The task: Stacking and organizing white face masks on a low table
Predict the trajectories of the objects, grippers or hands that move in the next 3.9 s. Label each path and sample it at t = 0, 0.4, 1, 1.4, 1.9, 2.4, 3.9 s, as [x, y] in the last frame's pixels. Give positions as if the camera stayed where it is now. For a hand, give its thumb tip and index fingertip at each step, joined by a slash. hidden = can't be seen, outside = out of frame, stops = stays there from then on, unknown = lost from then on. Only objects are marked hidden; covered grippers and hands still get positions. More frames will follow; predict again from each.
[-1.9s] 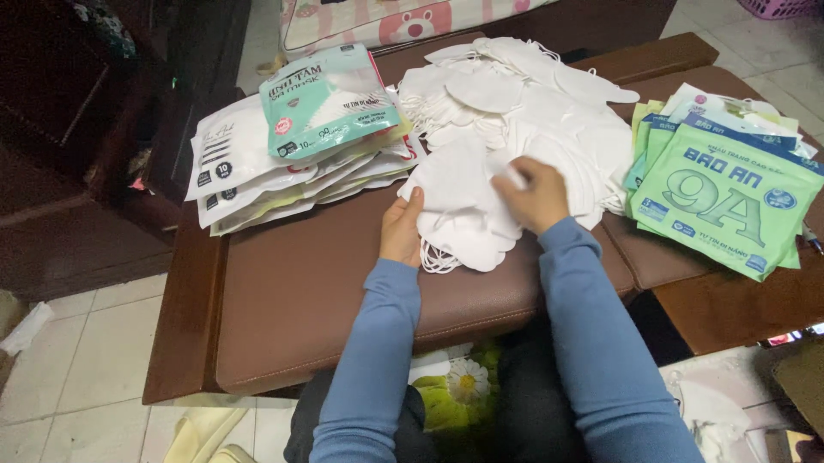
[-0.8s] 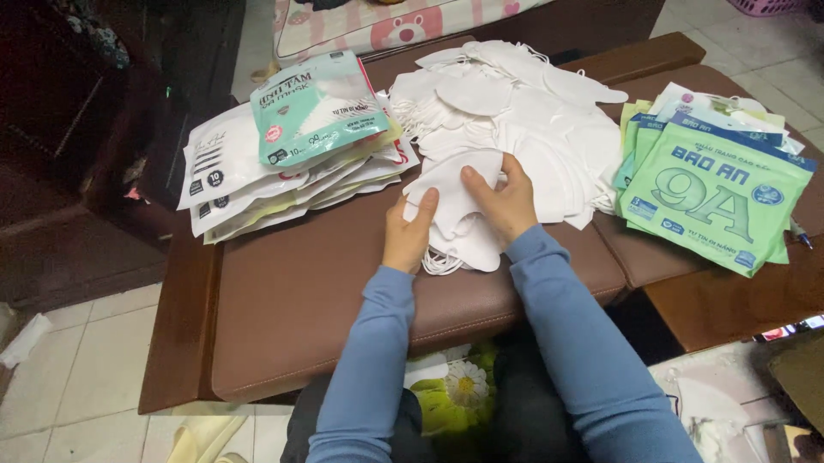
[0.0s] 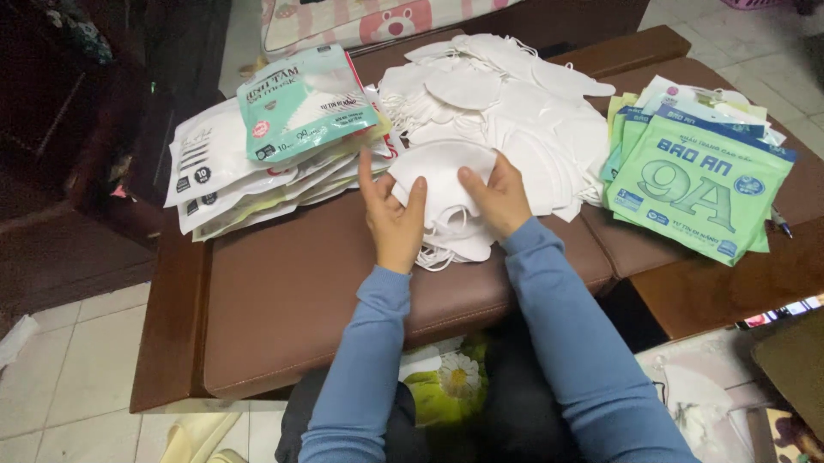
white face mask: [440, 179] [437, 197] [437, 197] hidden hidden hidden hidden
white face mask: [530, 170] [530, 170] [506, 161] [449, 218] [439, 207] stops
white face mask: hidden hidden hidden hidden [516, 170] [512, 167] [499, 160]
left hand: [422, 181]/[369, 154] [417, 199]/[421, 181] [416, 206]/[419, 194] [434, 208]/[425, 191] [419, 207]/[420, 191] [416, 209]/[418, 194] [419, 193]/[421, 189]
right hand: [458, 170]/[463, 154] [527, 169]/[549, 153] [545, 135]/[549, 130] [462, 178]/[466, 169] [532, 177]/[547, 167] [528, 180]/[554, 155] [523, 144]/[529, 140]

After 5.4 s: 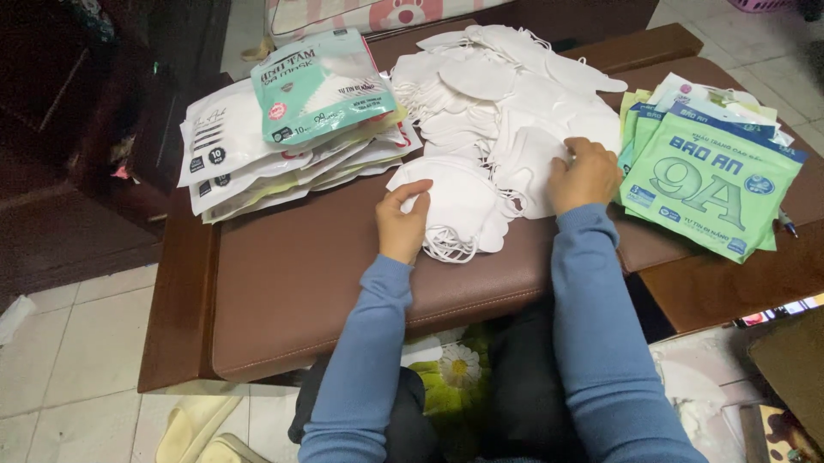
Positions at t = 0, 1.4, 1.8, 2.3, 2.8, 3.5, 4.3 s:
white face mask: [532, 167] [495, 184] [467, 203] [455, 201] [455, 201] [455, 201] hidden
white face mask: hidden hidden hidden [525, 154] [525, 154] [504, 158] [462, 205]
left hand: [426, 197]/[428, 181] [417, 184]/[419, 184] [423, 185]/[427, 170] [427, 192]/[422, 169] [428, 196]/[432, 182] [426, 188]/[429, 180] [418, 197]/[411, 171]
right hand: [559, 162]/[568, 146] [518, 147]/[524, 141] [476, 167]/[485, 158] [529, 157]/[544, 143] [539, 176]/[573, 151] [513, 159]/[532, 126] [539, 171]/[561, 154]

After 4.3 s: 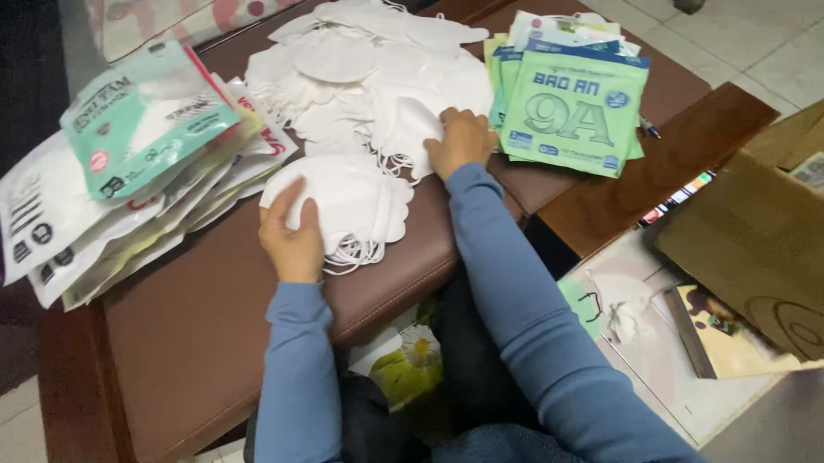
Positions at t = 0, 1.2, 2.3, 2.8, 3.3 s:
white face mask: [412, 132] [404, 114] [407, 123] [355, 182] [357, 196]
left hand: [311, 204]/[291, 180] [317, 194]/[311, 193] [326, 193]/[322, 191] [300, 183]/[320, 191] [327, 190]/[323, 192]
right hand: [428, 140]/[443, 117] [410, 136]/[433, 89] [424, 113]/[432, 86] [366, 159]/[363, 142] [414, 125]/[433, 85]

